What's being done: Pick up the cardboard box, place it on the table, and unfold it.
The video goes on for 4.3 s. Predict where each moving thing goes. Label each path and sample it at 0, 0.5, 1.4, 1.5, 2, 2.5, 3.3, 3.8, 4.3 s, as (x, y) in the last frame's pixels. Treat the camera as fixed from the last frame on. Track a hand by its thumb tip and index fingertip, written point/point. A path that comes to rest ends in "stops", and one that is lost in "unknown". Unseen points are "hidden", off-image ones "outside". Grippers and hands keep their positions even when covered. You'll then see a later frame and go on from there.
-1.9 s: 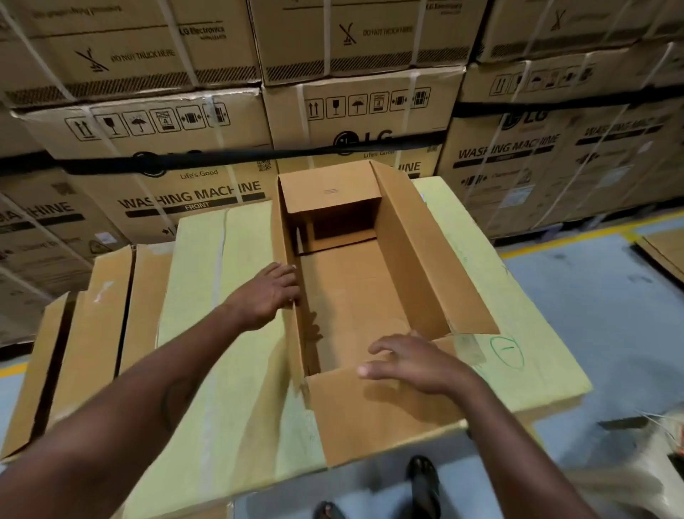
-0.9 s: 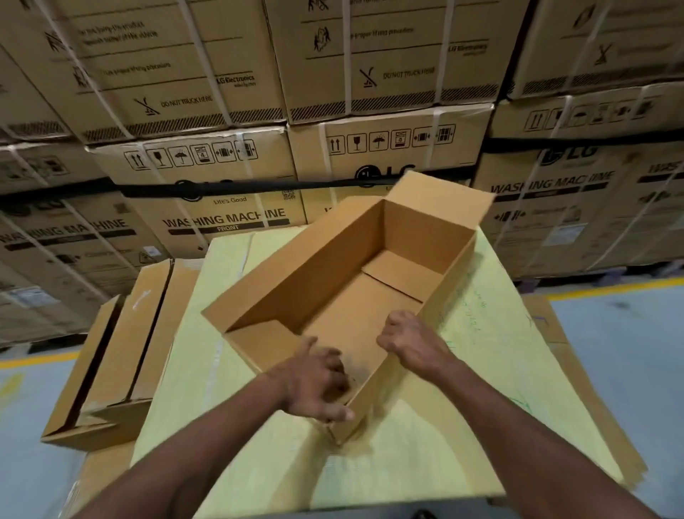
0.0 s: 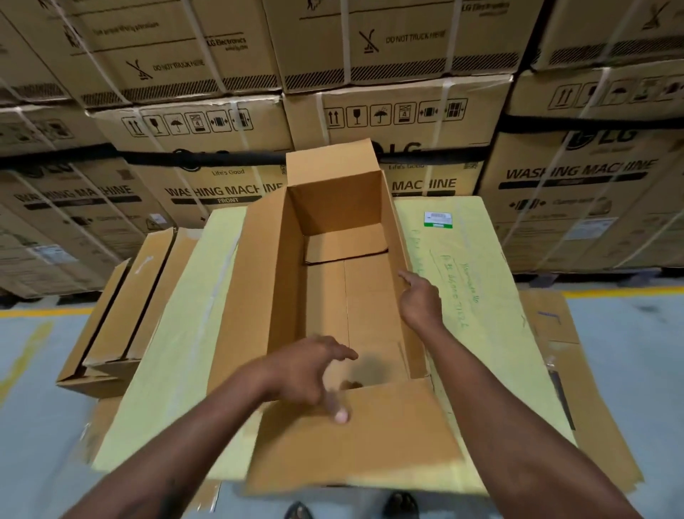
brown Crompton cardboard box: (342, 310) (331, 294) (289, 307) (286, 303) (294, 309) (291, 310) (302, 306) (319, 307) (328, 335)
left hand: (346, 414)/(352, 359) (350, 410)/(363, 393) (256, 271)/(250, 262) (252, 261)/(249, 250) (314, 333)/(329, 284) (374, 367)/(353, 279) (374, 329)/(358, 273) (346, 339)/(352, 306) (289, 344)/(286, 320)
right hand: (414, 294)/(400, 271) (405, 314)/(405, 267) (316, 304)/(335, 276) (309, 296)/(330, 269) (364, 319)/(367, 337) (377, 253)/(367, 267) (394, 320)/(373, 341) (369, 335)/(378, 327) (391, 355)/(404, 346)

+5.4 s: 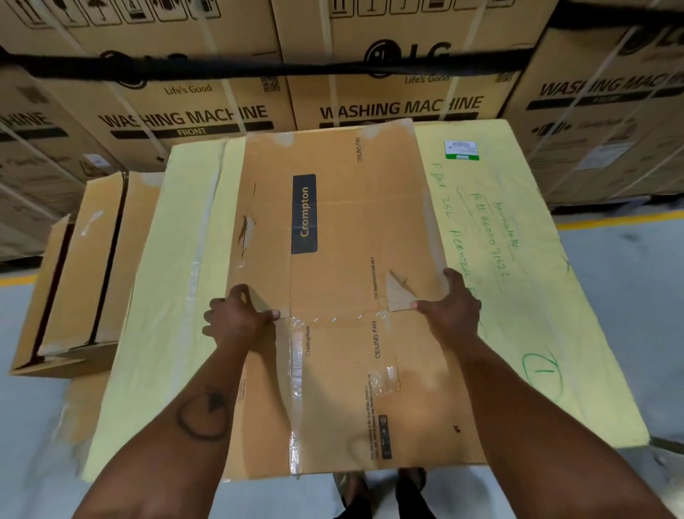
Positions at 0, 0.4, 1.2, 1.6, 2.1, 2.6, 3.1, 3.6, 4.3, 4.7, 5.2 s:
brown Crompton cardboard box: (344, 300) (344, 298) (474, 283) (608, 278) (658, 294) (570, 306) (570, 306) (570, 306) hidden hidden hidden
left hand: (281, 315)/(245, 292) (260, 293)/(246, 266) (411, 252)/(395, 219) (601, 244)/(593, 224) (658, 255)/(657, 242) (661, 277)/(634, 255) outside (634, 257)/(576, 232) (76, 502)/(75, 440) outside outside
right hand: (408, 305)/(445, 275) (426, 297)/(442, 259) (635, 288)/(657, 246) outside outside outside outside (665, 243)/(647, 209) (140, 435)/(169, 348) (2, 354)/(42, 301) outside/(33, 273)

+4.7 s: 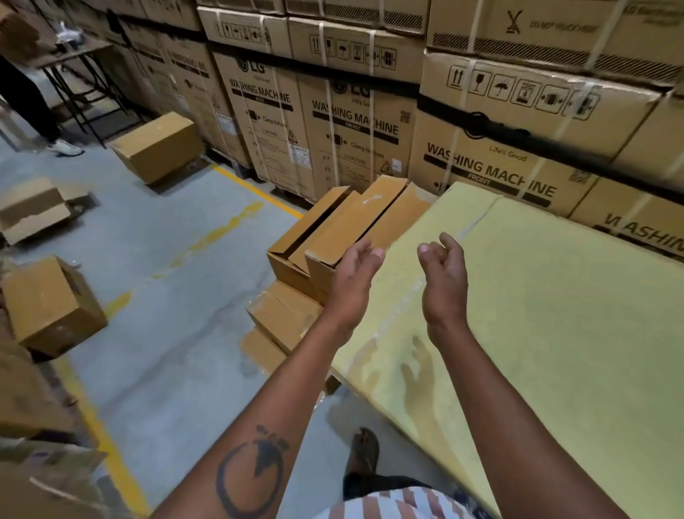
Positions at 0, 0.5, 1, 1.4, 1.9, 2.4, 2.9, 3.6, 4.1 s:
brown Crompton cardboard box with tape scrap: (369, 225) (369, 225) (369, 225) (369, 232) (352, 205) (338, 154) (457, 187) (600, 312) outside
left hand: (382, 249)/(373, 240) (342, 204)/(338, 200) (337, 211)/(335, 211) (339, 241)/(322, 233) (319, 214)/(315, 218) (297, 158)/(294, 166) (404, 179)/(394, 182) (543, 303)/(496, 280) (672, 291)/(607, 281)
right hand: (424, 244)/(440, 232) (371, 211)/(388, 212) (361, 217)/(380, 228) (370, 251)/(381, 268) (353, 226)/(368, 237) (348, 168)/(369, 181) (483, 208)/(506, 234) (655, 349)/outside outside

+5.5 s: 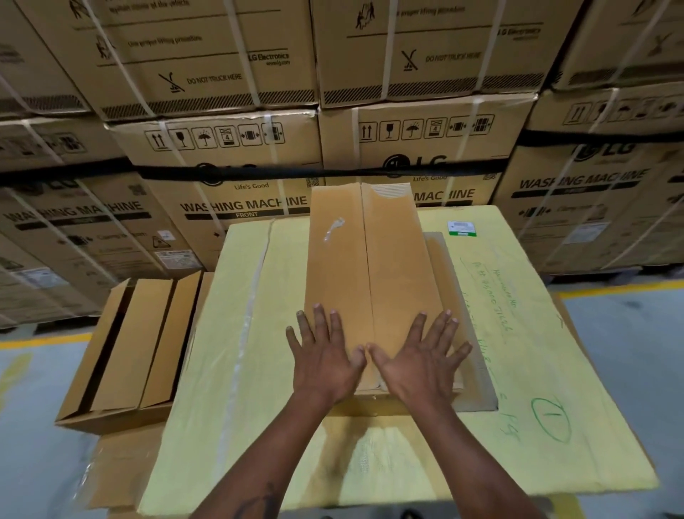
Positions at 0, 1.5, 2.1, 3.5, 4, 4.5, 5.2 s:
brown Crompton cardboard box with tape scrap: (372, 294) (383, 305) (370, 304) (371, 328) (379, 317) (369, 306) (369, 326)
left hand: (362, 342)/(332, 308) (344, 318)/(324, 288) (251, 362)/(259, 348) (276, 342)/(308, 322) (337, 364)/(332, 352) (333, 361)/(318, 360) (396, 377)/(364, 375)
right hand: (373, 337)/(429, 309) (419, 317)/(445, 307) (400, 346)/(417, 316) (394, 451)/(402, 416) (326, 398)/(341, 374) (448, 358)/(435, 339) (445, 316)/(423, 297)

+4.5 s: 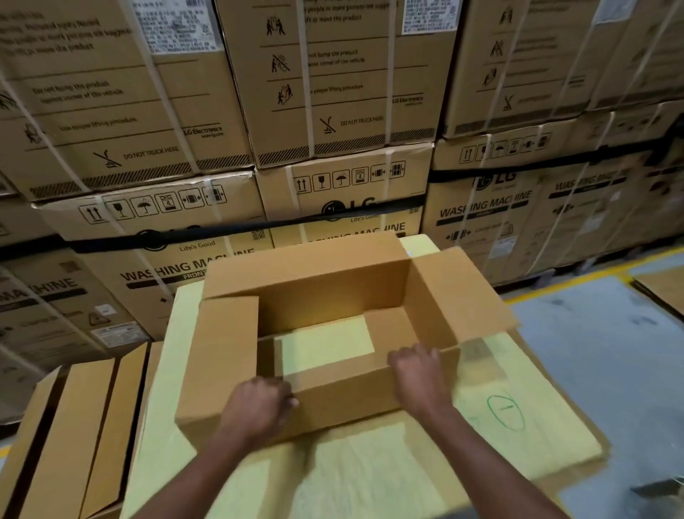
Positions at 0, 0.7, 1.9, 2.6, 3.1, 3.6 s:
brown Crompton cardboard box with tape scrap: (326, 337) (329, 357) (333, 329) (308, 335) (314, 343) (297, 335)
left hand: (300, 398)/(285, 401) (359, 398)/(331, 405) (357, 422)/(340, 419) (354, 314)/(360, 326) (270, 340)/(279, 351) (223, 346)/(252, 345)
right hand: (403, 371)/(390, 356) (396, 334)/(374, 321) (399, 363)/(384, 323) (339, 362)/(338, 318) (363, 314)/(372, 314) (366, 325)/(367, 343)

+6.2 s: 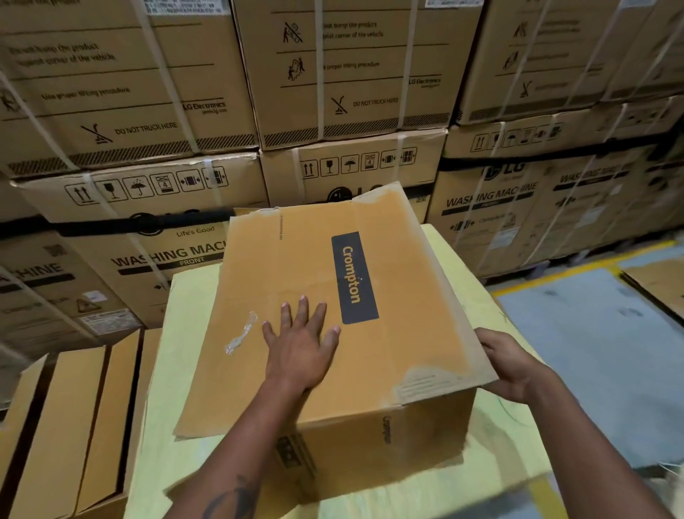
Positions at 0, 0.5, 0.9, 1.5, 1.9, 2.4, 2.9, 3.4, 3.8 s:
brown Crompton cardboard box with tape scrap: (342, 326) (348, 322) (353, 316) (353, 310) (347, 347) (343, 400) (358, 407) (432, 380) (565, 328)
left hand: (336, 326)/(321, 301) (370, 325)/(373, 291) (377, 323)/(376, 303) (351, 279)/(349, 293) (379, 349)/(355, 332) (306, 451)/(244, 448) (291, 437)/(275, 445) (373, 405)/(376, 429) (512, 342)/(514, 362)

